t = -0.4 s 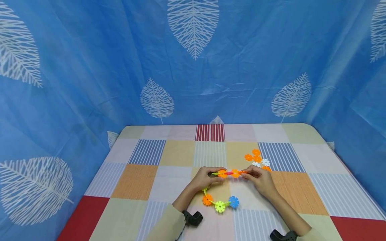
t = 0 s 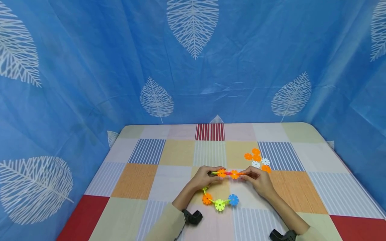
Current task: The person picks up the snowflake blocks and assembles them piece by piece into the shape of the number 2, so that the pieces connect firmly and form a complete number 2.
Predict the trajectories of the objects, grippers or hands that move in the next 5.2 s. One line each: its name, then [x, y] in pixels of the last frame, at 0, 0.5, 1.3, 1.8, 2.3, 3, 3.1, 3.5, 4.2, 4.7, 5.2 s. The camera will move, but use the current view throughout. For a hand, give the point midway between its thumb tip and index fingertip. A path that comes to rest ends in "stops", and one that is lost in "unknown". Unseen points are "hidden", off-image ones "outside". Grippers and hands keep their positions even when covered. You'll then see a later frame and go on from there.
multicolored snowflake block chain: [221, 173] [220, 171] [220, 171] [220, 171] [221, 172] [221, 171] [222, 172] [223, 174] [226, 160] [233, 150] [231, 159]
orange snowflake block: [235, 174] [234, 170] [234, 170] [234, 170] [234, 171] [234, 172] [235, 173] [237, 178] [239, 169] [239, 166] [228, 173]
orange snowflake block: [266, 169] [266, 168] [247, 170] [249, 170] [246, 171] [246, 174] [248, 176] [250, 182] [251, 178] [245, 179] [226, 187]
left hand: [226, 174] [226, 172] [226, 172] [225, 172] [226, 172] [226, 172] [227, 173] [228, 174] [211, 160] [210, 158] [206, 154]
right hand: [243, 177] [265, 168] [251, 167] [252, 167] [249, 169] [245, 169] [240, 169] [231, 175] [235, 164] [240, 155] [233, 165]

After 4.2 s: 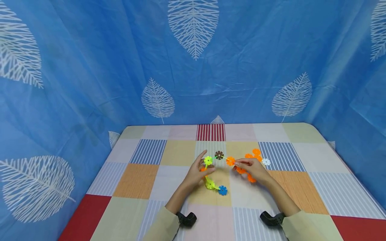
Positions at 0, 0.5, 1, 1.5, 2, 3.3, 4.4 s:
multicolored snowflake block chain: [227, 160] [233, 151] [232, 159] [229, 165] [226, 166] [224, 166] [227, 168]
orange snowflake block: [240, 169] [239, 166] [228, 173] [223, 177] stops
orange snowflake block: [252, 178] [245, 178] [226, 187] [218, 187] [211, 185] stops
white snowflake block: [257, 164] [257, 164] [257, 164] [257, 164] [257, 164] [249, 170] hidden
left hand: [212, 160] [211, 158] [207, 154] [207, 153] [205, 153] [214, 182] [214, 183]
right hand: [235, 164] [240, 155] [233, 165] [230, 169] [227, 169] [251, 171] [223, 186]

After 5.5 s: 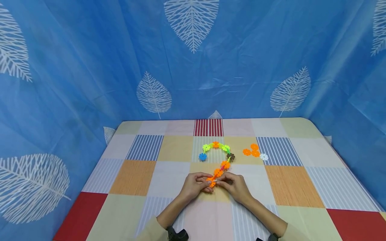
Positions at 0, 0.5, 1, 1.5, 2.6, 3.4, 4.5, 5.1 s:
white snowflake block: [264, 157] [264, 157] [264, 157] [263, 161] [225, 178] [224, 180] stops
orange snowflake block: [256, 153] [256, 153] [256, 153] [256, 153] [256, 153] [256, 153] [236, 176] [231, 181]
right hand: [218, 183] [252, 159] [270, 160] [265, 161] [226, 177] [236, 166] [239, 176] [233, 184]

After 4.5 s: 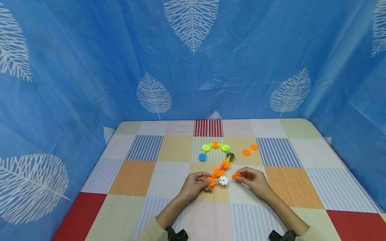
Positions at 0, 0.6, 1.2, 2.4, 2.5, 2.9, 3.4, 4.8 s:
orange snowflake block: [236, 176] [231, 182] [231, 184] [230, 182] [229, 181] [230, 181] [228, 180] [227, 179]
orange snowflake block: [254, 147] [254, 147] [254, 147] [245, 167] [242, 174] [235, 181] stops
orange snowflake block: [247, 153] [247, 153] [247, 153] [247, 153] [247, 153] [247, 153] [247, 153] [243, 177]
left hand: [213, 180] [213, 182] [210, 176] [231, 182] stops
right hand: [239, 177] [232, 185] [238, 180] [248, 166] [243, 171] [237, 180] [236, 182] [244, 181]

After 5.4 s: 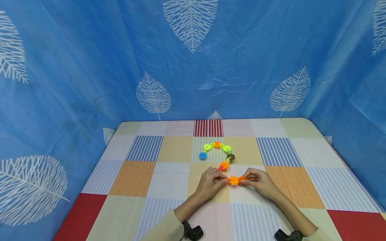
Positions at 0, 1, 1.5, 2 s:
left hand: [229, 181] [229, 180] [210, 180] unknown

